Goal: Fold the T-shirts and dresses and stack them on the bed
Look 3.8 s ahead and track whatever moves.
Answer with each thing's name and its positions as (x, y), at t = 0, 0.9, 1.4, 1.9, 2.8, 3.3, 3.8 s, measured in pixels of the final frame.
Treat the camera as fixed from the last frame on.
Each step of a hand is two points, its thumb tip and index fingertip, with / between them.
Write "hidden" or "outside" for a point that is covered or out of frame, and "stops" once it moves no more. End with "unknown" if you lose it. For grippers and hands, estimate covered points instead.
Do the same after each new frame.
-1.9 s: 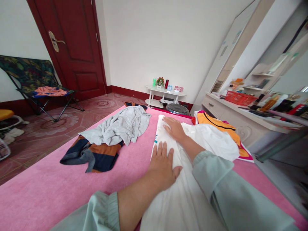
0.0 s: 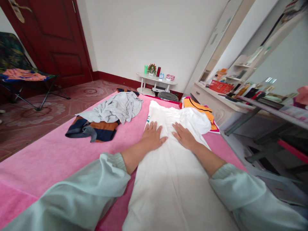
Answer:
white T-shirt with teal print: (176, 157) (186, 165) (182, 159) (175, 154) (179, 150) (175, 160) (181, 159)
left hand: (167, 137)/(161, 126) (152, 155)/(157, 141) (155, 146)/(155, 141) (169, 134)/(165, 125) (170, 132)/(165, 124) (167, 130)/(168, 125) (180, 134)/(181, 126)
right hand: (173, 132)/(172, 125) outside outside (211, 127)/(209, 123) (194, 111)/(196, 106) (207, 144)/(204, 143) (238, 205)/(246, 209)

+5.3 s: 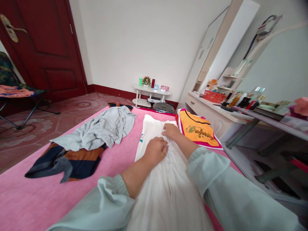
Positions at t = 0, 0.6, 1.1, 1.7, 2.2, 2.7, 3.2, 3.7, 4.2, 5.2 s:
white T-shirt with teal print: (166, 168) (167, 168) (165, 166) (165, 166) (165, 172) (165, 181) (164, 177) (162, 175) (162, 182) (161, 190)
left hand: (167, 146)/(169, 146) (160, 138)/(158, 143) (159, 140)/(158, 143) (158, 142)/(161, 136) (157, 141)/(160, 137) (158, 143)/(162, 140) (155, 140)/(159, 138) (153, 139)/(158, 137) (152, 139)/(156, 133) (141, 167)/(149, 151)
right hand: (163, 132)/(164, 129) (174, 124)/(171, 123) (167, 123)/(165, 120) (165, 121)/(164, 118) (167, 134)/(168, 129) (177, 174)/(169, 172) (174, 162)/(170, 160) (161, 162)/(162, 145) (161, 163)/(160, 148) (166, 171)/(164, 166)

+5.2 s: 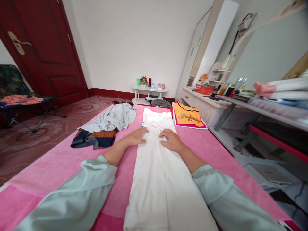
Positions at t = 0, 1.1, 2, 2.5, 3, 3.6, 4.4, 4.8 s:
white T-shirt with teal print: (160, 157) (162, 161) (162, 164) (164, 169) (162, 126) (160, 135) (158, 133) (158, 133)
left hand: (145, 142)/(150, 132) (141, 147)/(147, 142) (132, 206)/(141, 206) unknown
right hand: (162, 142)/(160, 138) (162, 144)/(160, 142) (204, 197)/(189, 192) (227, 221)/(207, 225) (175, 114)/(176, 114) (172, 124)/(169, 120) (160, 124)/(162, 119) (160, 123)/(165, 118)

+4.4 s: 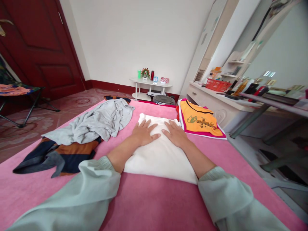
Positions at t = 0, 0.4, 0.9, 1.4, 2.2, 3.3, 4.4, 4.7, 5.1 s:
white T-shirt with teal print: (159, 148) (159, 148) (159, 148) (159, 148) (159, 148) (162, 155) (163, 147) (161, 145) (137, 131)
left hand: (161, 134)/(157, 124) (159, 133)/(153, 121) (156, 135)/(149, 126) (155, 138)/(147, 128) (155, 139)/(147, 128) (129, 178)/(133, 159) (148, 168)/(145, 165) (144, 169)/(143, 167) (114, 140)/(112, 138)
right hand: (163, 130)/(165, 122) (163, 129)/(169, 121) (167, 133)/(172, 127) (169, 137)/(173, 130) (169, 137)/(174, 130) (201, 186)/(193, 172) (136, 133)/(144, 135) unknown

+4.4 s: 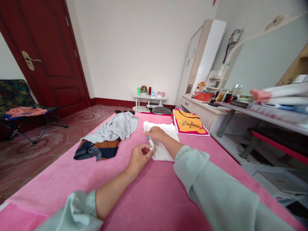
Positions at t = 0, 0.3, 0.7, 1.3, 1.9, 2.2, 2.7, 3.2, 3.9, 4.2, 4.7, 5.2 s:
white T-shirt with teal print: (163, 140) (161, 137) (147, 128) (166, 149) (165, 149) (164, 150) (164, 149) (163, 149) (169, 146) (170, 146) (190, 114) (186, 118)
left hand: (155, 151)/(152, 150) (152, 151)/(151, 151) (143, 125)/(141, 126) (169, 174)/(171, 174) (154, 149)/(156, 148) (153, 147)/(152, 147) (151, 148)/(151, 147) (146, 148)/(140, 150) (168, 160)/(173, 161) (176, 164)/(180, 165) (158, 144)/(156, 139) (157, 145)/(156, 139)

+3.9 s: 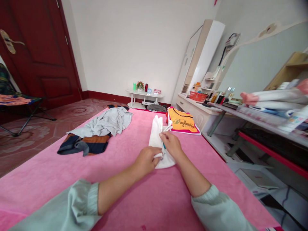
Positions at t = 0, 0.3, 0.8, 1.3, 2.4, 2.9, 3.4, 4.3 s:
white T-shirt with teal print: (160, 142) (161, 142) (184, 113) (181, 117) (182, 119) stops
left hand: (158, 156)/(163, 157) (165, 160)/(169, 161) (149, 141)/(149, 135) stops
right hand: (161, 136)/(161, 134) (161, 141)/(162, 134) (186, 109)/(183, 104) (182, 115)/(180, 113) (180, 119)/(180, 116) (192, 133)/(191, 127) (200, 130)/(195, 127) (174, 124)/(177, 119)

